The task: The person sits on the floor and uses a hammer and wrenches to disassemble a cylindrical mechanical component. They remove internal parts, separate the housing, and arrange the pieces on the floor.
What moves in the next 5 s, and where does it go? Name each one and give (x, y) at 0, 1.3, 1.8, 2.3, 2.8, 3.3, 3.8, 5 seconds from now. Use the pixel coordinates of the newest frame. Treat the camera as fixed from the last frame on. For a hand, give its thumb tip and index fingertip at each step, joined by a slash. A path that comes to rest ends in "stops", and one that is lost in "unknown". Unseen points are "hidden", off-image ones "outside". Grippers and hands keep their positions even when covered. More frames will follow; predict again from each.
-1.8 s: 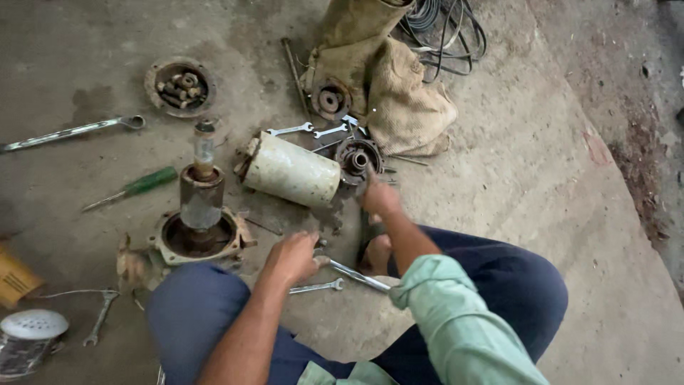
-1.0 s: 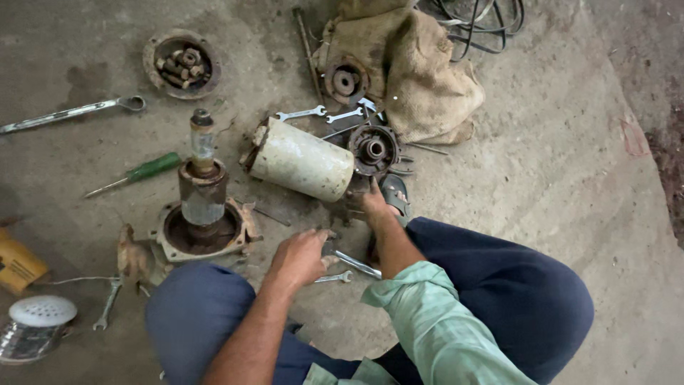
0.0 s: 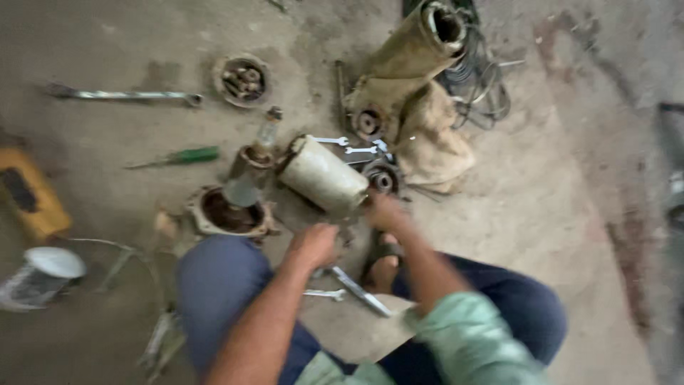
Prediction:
left hand: (334, 244)/(332, 235) (346, 251)/(338, 231) (343, 252)/(339, 229) (345, 254)/(340, 229) (339, 256)/(335, 242) (349, 253)/(340, 242) (339, 244)/(340, 222) (346, 251)/(335, 237)
right hand: (357, 206)/(359, 187) (413, 246)/(401, 211) (413, 241)/(398, 204) (409, 222)/(405, 159) (413, 225)/(413, 204) (404, 240)/(398, 201) (408, 229)/(399, 193) (404, 233)/(397, 192)

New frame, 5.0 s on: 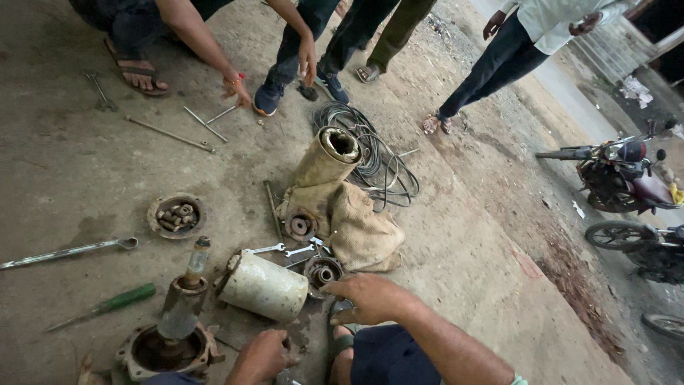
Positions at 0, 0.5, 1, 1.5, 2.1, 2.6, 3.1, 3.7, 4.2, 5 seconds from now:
left hand: (296, 361)/(284, 348) (295, 363)/(288, 345) (297, 363)/(297, 345) (292, 362)/(287, 349) (298, 355)/(288, 343) (302, 343)/(288, 332) (298, 361)/(285, 338) (296, 363)/(285, 340) (292, 367)/(283, 343) (296, 370)/(282, 344)
right hand: (336, 325)/(323, 289) (336, 325)/(322, 291) (337, 322)/(325, 288) (335, 324)/(321, 290) (336, 324)/(320, 290) (338, 323)/(320, 290) (339, 320)/(327, 287) (350, 268)/(355, 247) (343, 307)/(341, 280) (345, 292)/(344, 268)

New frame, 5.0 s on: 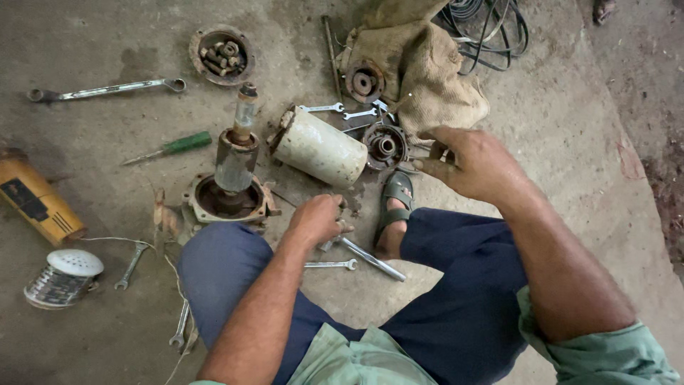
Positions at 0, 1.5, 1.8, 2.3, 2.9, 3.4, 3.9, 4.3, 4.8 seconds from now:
left hand: (350, 231)/(338, 205) (350, 229)/(338, 206) (347, 229)/(340, 206) (347, 219)/(338, 198) (351, 224)/(341, 200) (336, 220)/(340, 202) (344, 224)/(342, 201) stops
right hand: (420, 167)/(422, 136) (418, 173)/(418, 145) (418, 172)/(418, 146) (419, 168)/(420, 141) (417, 170)/(417, 143) (418, 171)/(418, 145) (416, 172)/(418, 148) (412, 184)/(413, 163) (356, 226)/(365, 218)

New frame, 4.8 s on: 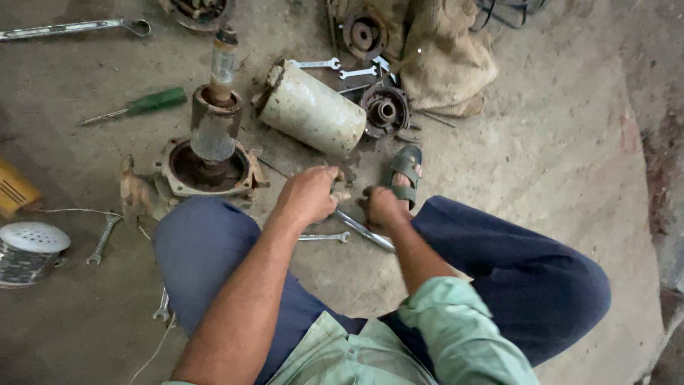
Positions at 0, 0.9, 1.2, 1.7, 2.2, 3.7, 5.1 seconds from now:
steel-handled hammer: (361, 229) (342, 224) (397, 186) (392, 178) (387, 163) (382, 162) (353, 226)
left hand: (343, 194)/(334, 177) (341, 195)/(334, 176) (341, 179)/(330, 163) (369, 107)/(360, 85) (422, 77)/(419, 71) (412, 71)/(414, 65) (340, 176)/(329, 153)
right hand: (350, 196)/(360, 188) (327, 223)/(336, 234) (388, 177)/(396, 180) (388, 165)/(381, 183) (384, 153)/(376, 167) (379, 151)/(374, 171) (381, 116)/(371, 125)

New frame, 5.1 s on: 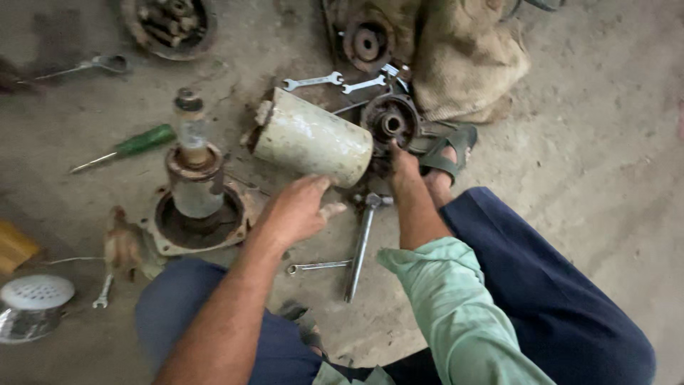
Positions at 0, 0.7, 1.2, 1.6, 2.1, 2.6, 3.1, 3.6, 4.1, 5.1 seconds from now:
steel-handled hammer: (362, 237) (362, 237) (362, 237) (362, 237) (362, 237) (362, 237) (362, 237) (368, 243) (456, 250) (435, 257)
round rusty bearing end housing: (390, 123) (429, 137) (366, 218) (351, 214) (363, 225) (353, 234) (347, 244) (357, 225) (354, 208) (352, 212)
long rusty through bolt: hidden hidden (536, 161) (485, 139) (443, 190) hidden hidden hidden hidden hidden
left hand: (341, 207)/(329, 179) (345, 169)/(332, 149) (369, 208)/(382, 121) (370, 190)/(367, 120) (368, 203)/(360, 145) (351, 205)/(344, 168) (345, 218)/(342, 178) (348, 196)/(334, 175) (344, 179)/(332, 157) (348, 179)/(334, 156)
right hand: (389, 127)/(379, 136) (436, 145)/(431, 139) (401, 214)/(369, 215) (354, 216)/(346, 187) (383, 213)/(349, 200) (363, 223)/(334, 217) (357, 238)/(366, 235) (349, 233)/(372, 217) (423, 249)/(424, 250) (423, 258)/(431, 236)

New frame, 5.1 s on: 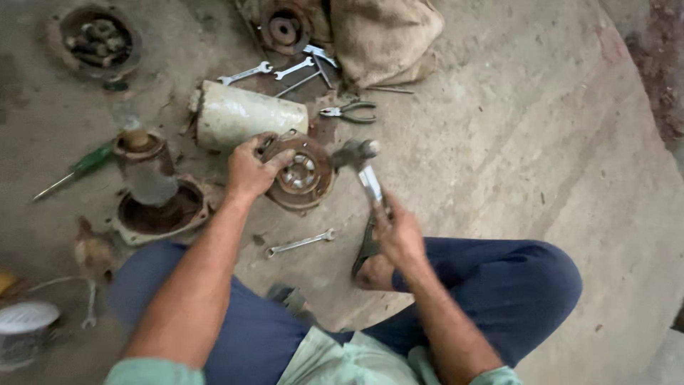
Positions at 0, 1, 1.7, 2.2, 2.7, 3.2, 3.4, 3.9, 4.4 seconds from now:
steel-handled hammer: (372, 186) (359, 193) (357, 224) (323, 243) stops
round rusty bearing end housing: (297, 172) (310, 193) (301, 178) (301, 177) (289, 145) (301, 147) (302, 147) (305, 165) (319, 187)
long rusty through bolt: hidden hidden hidden hidden (359, 122) (322, 123) (328, 123) (299, 121) (283, 126)
left hand: (293, 151)/(277, 135) (311, 181)/(300, 156) (292, 160)/(272, 149) (293, 157)/(276, 145) (270, 112)/(312, 136) (282, 118)/(315, 141) (282, 120)/(313, 141) (295, 127)/(324, 127) (324, 156)/(339, 154)
right hand: (374, 201)/(379, 182) (368, 204)/(371, 190) (338, 207)/(358, 210) (312, 175)/(315, 166) (306, 154)/(309, 132) (366, 142)/(371, 140) (373, 143)/(378, 148) (357, 147)/(362, 146) (327, 162)/(326, 149)

